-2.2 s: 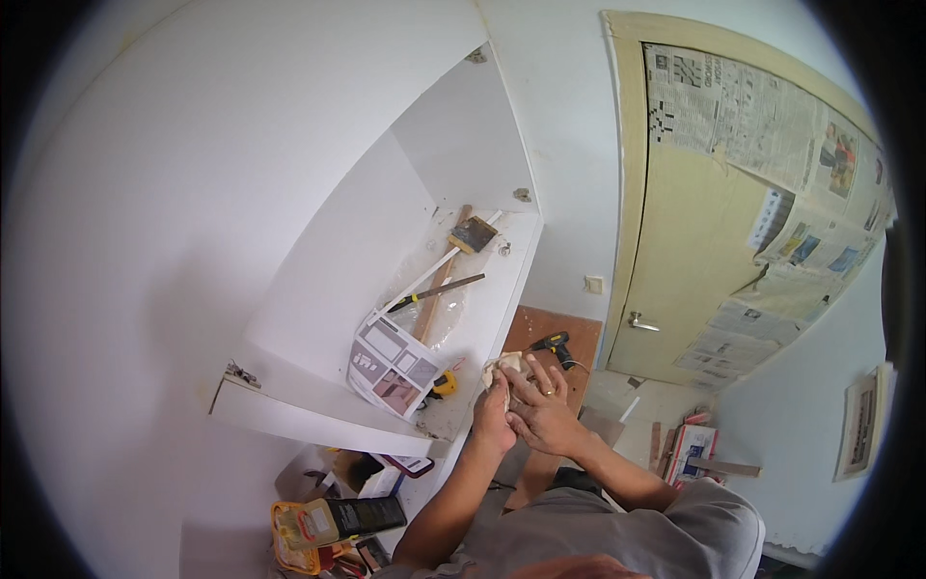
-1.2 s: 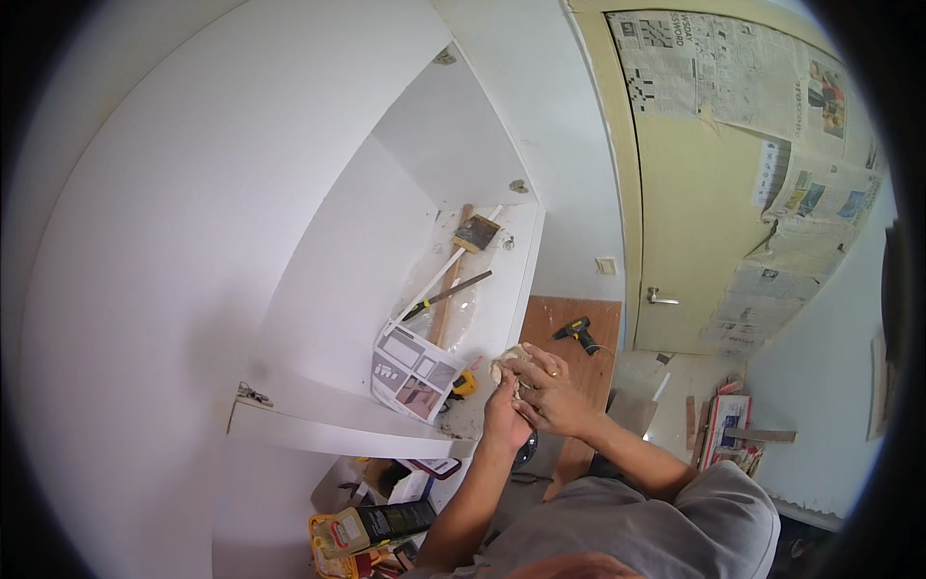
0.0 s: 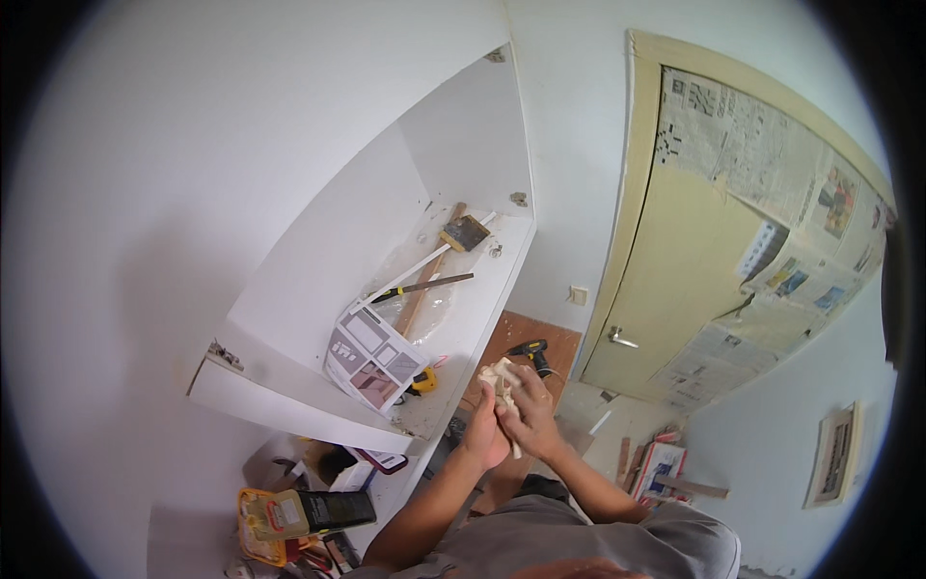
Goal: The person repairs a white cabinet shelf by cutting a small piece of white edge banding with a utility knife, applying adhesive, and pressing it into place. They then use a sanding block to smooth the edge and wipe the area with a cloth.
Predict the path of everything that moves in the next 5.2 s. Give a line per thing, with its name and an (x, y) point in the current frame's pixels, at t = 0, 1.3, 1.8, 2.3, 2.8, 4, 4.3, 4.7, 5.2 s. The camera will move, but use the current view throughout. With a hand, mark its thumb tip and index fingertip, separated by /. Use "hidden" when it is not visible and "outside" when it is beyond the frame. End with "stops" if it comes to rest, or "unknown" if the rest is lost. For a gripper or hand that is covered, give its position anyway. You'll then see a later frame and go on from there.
crumpled off-white cloth: (501, 385) (466, 470) (510, 417) (497, 371) (484, 411) (507, 376) (500, 385) (508, 362) (516, 376)
left hand: (484, 382)/(515, 373) (473, 487)/(464, 469) (510, 423)/(508, 416) (486, 371)/(495, 360) (454, 400)/(485, 398) (513, 393)/(513, 380) (506, 377)/(520, 377) (491, 351)/(510, 335) (501, 360)/(515, 365)
right hand: (500, 412)/(506, 392) (533, 321)/(537, 322) (558, 353)/(550, 352) (497, 408)/(489, 388) (487, 446)/(473, 424) (512, 419)/(509, 386) (511, 416)/(503, 392) (590, 353)/(524, 345) (520, 399)/(509, 389)

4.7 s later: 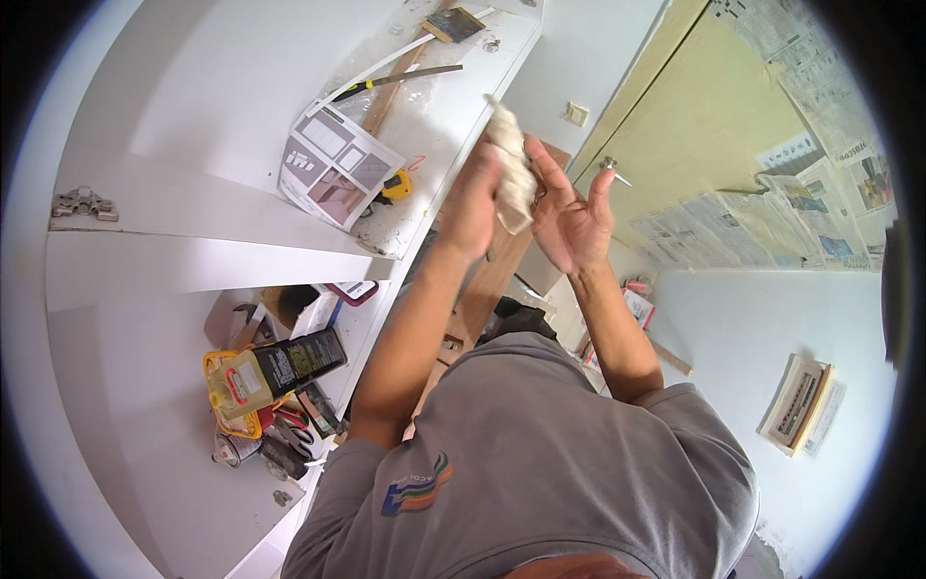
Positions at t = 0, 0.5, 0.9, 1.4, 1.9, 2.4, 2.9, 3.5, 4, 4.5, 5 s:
crumpled off-white cloth: (509, 166) (513, 186) (509, 165) (479, 194) (479, 211) (487, 213) (467, 172) (447, 142) stops
left hand: (490, 149)/(513, 133) (495, 165)/(511, 174) (479, 146)/(503, 143) (460, 170)/(474, 168) (458, 189)/(480, 191) (471, 197)/(496, 198) (467, 157)/(457, 148) (463, 159)/(450, 132) (463, 165)/(453, 137) stops
right hand: (614, 175)/(529, 149) (518, 216)/(502, 202) (508, 203)/(499, 168) (478, 214)/(493, 210) (481, 241)/(493, 224) (487, 246)/(493, 221) (524, 212)/(529, 201) unknown

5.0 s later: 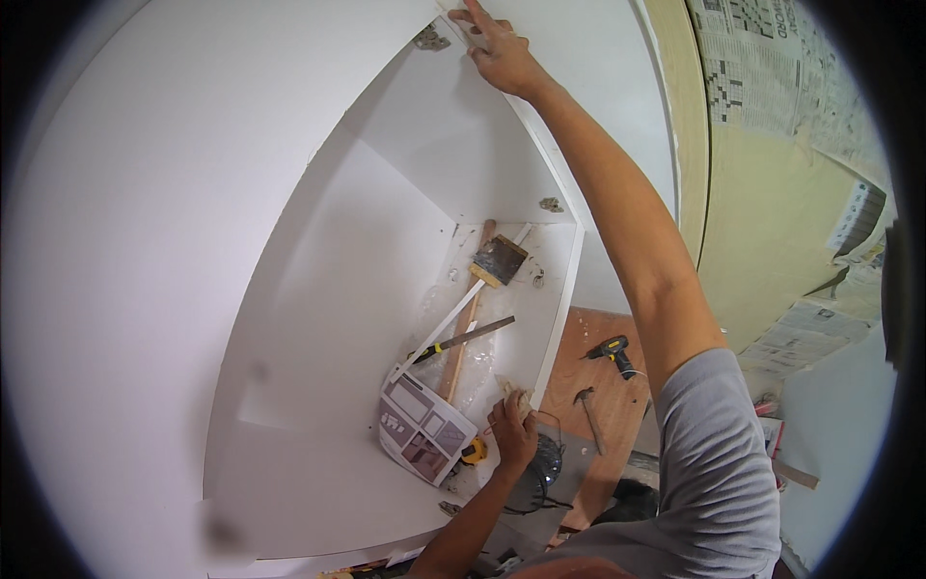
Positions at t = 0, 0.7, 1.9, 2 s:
crumpled off-white cloth: (515, 398) (500, 389) stops
left hand: (533, 413)/(519, 391) (517, 396)/(485, 375) (518, 405)/(491, 387) (518, 405)/(491, 387)

